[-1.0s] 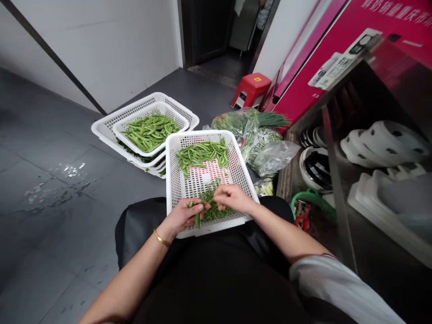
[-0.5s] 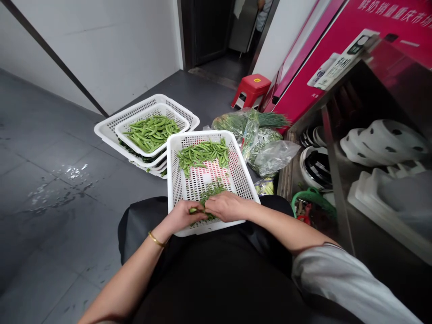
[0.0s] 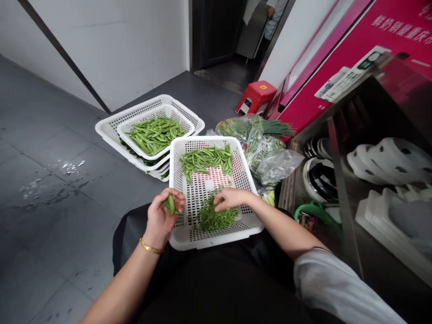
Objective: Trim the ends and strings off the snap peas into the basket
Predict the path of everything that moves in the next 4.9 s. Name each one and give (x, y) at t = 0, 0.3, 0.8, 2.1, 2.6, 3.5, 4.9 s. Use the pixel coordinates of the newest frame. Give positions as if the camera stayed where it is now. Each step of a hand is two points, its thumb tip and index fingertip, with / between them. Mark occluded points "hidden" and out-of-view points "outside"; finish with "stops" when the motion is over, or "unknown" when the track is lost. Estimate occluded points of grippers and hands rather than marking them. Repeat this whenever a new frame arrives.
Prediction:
handful of snap pea pods: hidden hidden (189, 207) (192, 225) (193, 220) (183, 207) (194, 229)
green snap pea pod: hidden hidden (204, 212) (206, 221) (196, 211) hidden hidden
green snap pea pod: hidden hidden hidden hidden hidden (203, 172) (203, 223)
left hand: (172, 194)/(178, 195) (192, 197)/(193, 196) (204, 205)/(198, 209) (206, 226)/(208, 228) (195, 205)/(198, 207) (192, 197)/(193, 200) (209, 233)/(207, 233)
right hand: (214, 206)/(217, 204) (207, 173)/(208, 171) (207, 212)/(210, 217) (214, 219)/(215, 227) (209, 205)/(208, 209) (204, 175)/(206, 175) (208, 221)/(212, 226)

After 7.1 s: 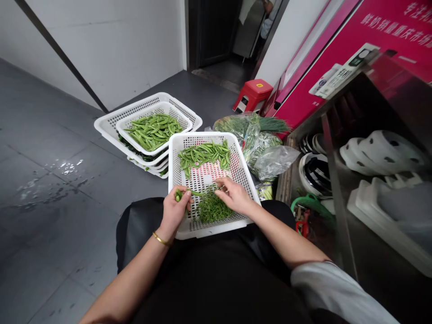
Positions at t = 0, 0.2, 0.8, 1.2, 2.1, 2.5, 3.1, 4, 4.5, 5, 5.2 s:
handful of snap pea pods: (180, 196) (181, 199) (165, 196) (177, 201) (188, 203) (193, 207) (197, 209) (178, 199) (186, 210) (183, 208) (180, 203)
green snap pea pod: hidden hidden hidden (183, 169) (198, 190) (204, 205) (206, 206) hidden hidden hidden hidden
green snap pea pod: hidden hidden hidden hidden hidden hidden hidden (201, 175) (200, 202) (197, 207) (191, 195)
left hand: (191, 191)/(188, 192) (196, 196)/(194, 196) (170, 188)/(173, 192) (184, 191)/(185, 195) (196, 190)/(197, 193) (205, 201)/(202, 204) (210, 213)/(207, 215) (191, 190)/(189, 189) (201, 206)/(198, 205) (196, 202)/(192, 201) (193, 195)/(189, 195)
right hand: (216, 191)/(215, 186) (206, 195)/(208, 198) (211, 195)/(212, 195) (185, 168)/(184, 167) (204, 192)/(197, 189) (208, 207)/(210, 207) (210, 206)/(215, 209) (202, 178)/(204, 181) (204, 199)/(203, 200) (208, 201)/(210, 204) (215, 202)/(214, 200)

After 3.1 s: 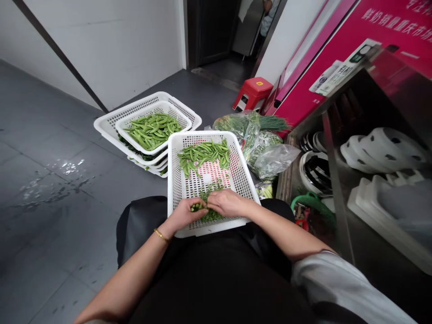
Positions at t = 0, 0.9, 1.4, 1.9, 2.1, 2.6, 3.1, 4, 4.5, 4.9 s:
handful of snap pea pods: (196, 207) (177, 197) (185, 208) (181, 206) (179, 202) (195, 215) (180, 200) (189, 214) (179, 197) (184, 198)
green snap pea pod: hidden (200, 174) (199, 201) (195, 205) (190, 194) (204, 213) hidden hidden hidden hidden
green snap pea pod: hidden hidden hidden hidden hidden hidden (194, 167) (201, 216) (194, 194) (199, 188)
left hand: (208, 211)/(206, 213) (189, 189)/(188, 188) (200, 204)/(197, 204) (194, 200)/(191, 200) (191, 194)/(187, 194) (206, 215)/(203, 215) (184, 192)/(189, 189) (203, 207)/(204, 212) (190, 192)/(192, 191) (192, 192)/(194, 187)
right hand: (208, 205)/(213, 208) (201, 177)/(204, 180) (203, 198)/(202, 199) (206, 199)/(209, 202) (213, 200)/(213, 198) (207, 223)/(211, 227) (194, 170)/(197, 169) (202, 198)/(205, 200) (219, 186)/(221, 185) (207, 183)/(208, 192)

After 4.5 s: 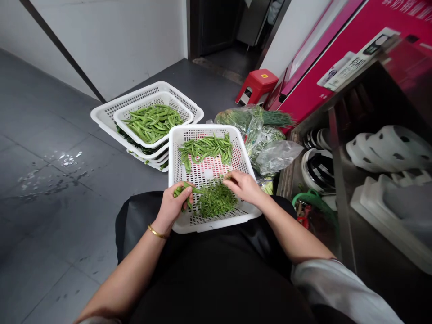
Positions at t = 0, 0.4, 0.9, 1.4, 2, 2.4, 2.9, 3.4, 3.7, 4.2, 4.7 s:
handful of snap pea pods: (181, 193) (186, 194) (174, 190) (169, 189) (187, 195) (187, 197) (188, 201) (196, 205) (189, 200) (186, 204) (169, 190)
green snap pea pod: (197, 190) (202, 184) (188, 192) hidden hidden hidden hidden hidden hidden hidden hidden
green snap pea pod: hidden hidden hidden (186, 164) (202, 198) (200, 194) (199, 205) (204, 203) (201, 195) (196, 195) hidden
left hand: (192, 188)/(194, 187) (194, 188)/(196, 183) (187, 185)/(185, 189) (164, 176)/(173, 183) (202, 191)/(197, 194) (200, 191)/(196, 188) (200, 199)/(203, 191) (209, 211)/(204, 208) (203, 200)/(199, 199) (196, 195)/(197, 196) (170, 179)/(171, 179)
right hand: (223, 182)/(224, 182) (210, 180)/(211, 188) (210, 190)/(212, 196) (187, 170)/(190, 166) (204, 203)/(209, 200) (207, 201)/(205, 200) (230, 177)/(229, 180) (208, 202)/(211, 204) (203, 189)/(206, 197) (201, 192)/(207, 200) (210, 193)/(207, 191)

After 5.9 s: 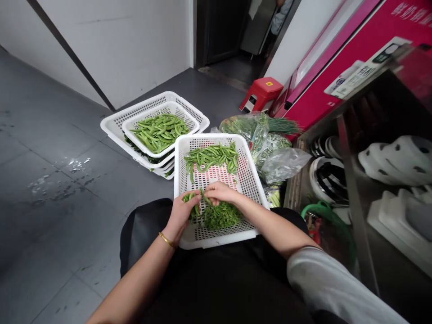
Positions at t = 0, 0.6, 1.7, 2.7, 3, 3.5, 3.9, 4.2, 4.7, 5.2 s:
handful of snap pea pods: (191, 202) (196, 223) (185, 209) hidden hidden hidden hidden hidden hidden hidden
green snap pea pod: (205, 196) (208, 226) (213, 216) hidden hidden hidden hidden hidden hidden hidden
green snap pea pod: hidden hidden hidden hidden (199, 167) (210, 202) (210, 205) (223, 208) (215, 226) (217, 214)
left hand: (204, 196)/(202, 195) (212, 218)/(209, 216) (204, 210)/(203, 206) (174, 139)/(180, 142) (200, 184)/(201, 187) (211, 197)/(208, 198) (209, 204)/(207, 202) (199, 202)/(200, 198) (219, 216)/(217, 217) (215, 208)/(212, 208)
right hand: (205, 190)/(206, 194) (214, 216)/(217, 219) (219, 209)/(228, 215) (225, 210)/(220, 204) (203, 172)/(202, 170) (215, 206)/(215, 207) (215, 212)/(217, 212) (232, 213)/(236, 219) (219, 239)/(224, 243) (222, 220)/(223, 222)

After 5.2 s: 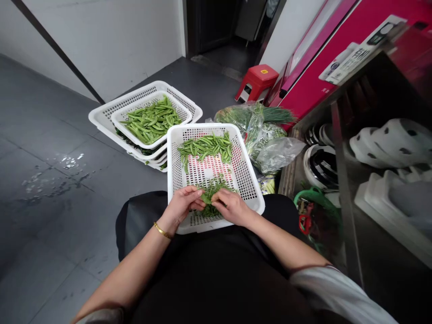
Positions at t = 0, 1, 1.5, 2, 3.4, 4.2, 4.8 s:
green snap pea pod: (186, 165) (186, 165) (186, 165) (194, 173) (207, 208) hidden hidden
green snap pea pod: hidden hidden hidden hidden hidden (200, 156) (203, 192)
left hand: (205, 194)/(203, 195) (208, 210)/(209, 214) (173, 176)/(177, 181) (190, 180)/(190, 187) (213, 213)/(210, 217) (191, 181)/(193, 181) (199, 186)/(195, 189)
right hand: (213, 205)/(213, 207) (211, 204)/(213, 208) (209, 180)/(215, 182) (196, 180)/(200, 181) (213, 209)/(217, 211) (206, 158)/(203, 155) (206, 199)/(209, 201)

